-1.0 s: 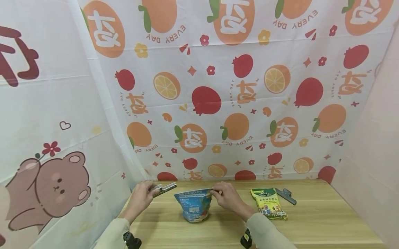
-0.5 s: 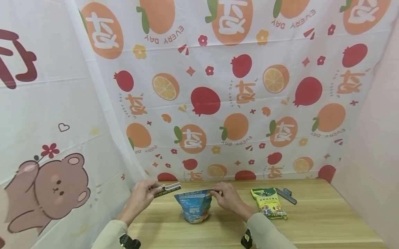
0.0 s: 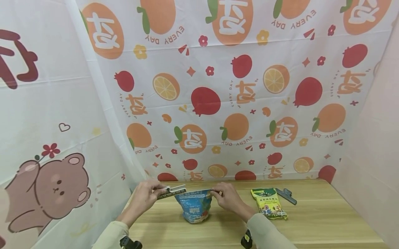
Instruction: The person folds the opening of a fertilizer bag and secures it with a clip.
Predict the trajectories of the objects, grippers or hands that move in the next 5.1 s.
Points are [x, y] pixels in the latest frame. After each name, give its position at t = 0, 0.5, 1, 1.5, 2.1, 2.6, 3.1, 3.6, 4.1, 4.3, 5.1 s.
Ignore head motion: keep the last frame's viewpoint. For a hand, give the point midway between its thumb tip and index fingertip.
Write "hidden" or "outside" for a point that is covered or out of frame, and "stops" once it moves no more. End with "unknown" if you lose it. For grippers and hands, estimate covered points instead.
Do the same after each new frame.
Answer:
silver metal clip: [170, 192] [174, 195] [176, 195] [177, 195] [186, 194] [192, 194] [194, 193] stops
left hand: [155, 191] [160, 195] [161, 195] [162, 195] [170, 194] [177, 194] [179, 194] [181, 193] [183, 193] stops

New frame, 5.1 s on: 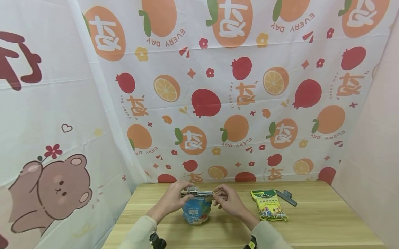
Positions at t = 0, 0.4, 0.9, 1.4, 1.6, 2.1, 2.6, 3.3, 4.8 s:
blue fertilizer bag: [196, 209] [196, 209] [196, 209] [196, 209] [195, 208] [195, 206] [195, 205] [194, 203] [190, 202]
silver metal clip: [196, 193] [194, 193] [193, 193] [193, 193] [193, 192] [193, 188] [192, 185] [192, 183] [188, 183]
left hand: [184, 193] [175, 197] [173, 200] [174, 197] [173, 196] [173, 194] [170, 193] [168, 193] [165, 196]
right hand: [203, 196] [200, 196] [197, 194] [197, 195] [196, 199] [196, 195] [196, 192] [195, 189] [186, 206]

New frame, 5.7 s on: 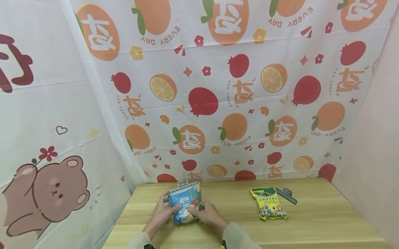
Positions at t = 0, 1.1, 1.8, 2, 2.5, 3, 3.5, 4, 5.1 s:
blue fertilizer bag: [185, 205] [181, 208] [179, 209] stops
silver metal clip: [183, 186] [180, 192] [178, 194] stops
left hand: [164, 199] [160, 202] [158, 203] [158, 202] [156, 202] [157, 202] [177, 200] [204, 204] [242, 210]
right hand: [180, 210] [175, 212] [176, 207] [175, 208] [176, 206] [177, 208] [191, 198] [214, 195] [260, 193]

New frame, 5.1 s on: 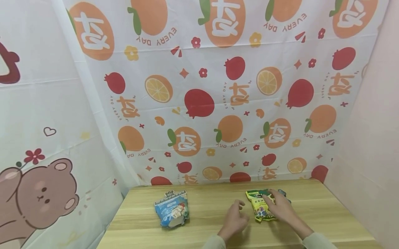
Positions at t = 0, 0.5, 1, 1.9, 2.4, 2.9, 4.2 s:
left hand: [237, 212] [248, 209] [250, 207] [251, 206] [249, 206] [248, 205] [245, 202]

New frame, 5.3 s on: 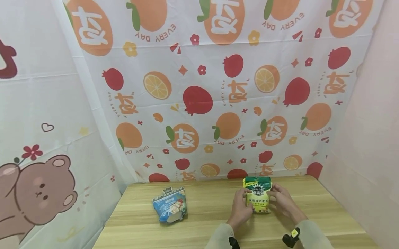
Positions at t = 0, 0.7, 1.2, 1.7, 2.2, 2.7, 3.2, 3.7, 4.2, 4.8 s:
right hand: [256, 191] [257, 188] [264, 193] [256, 194] [256, 196] stops

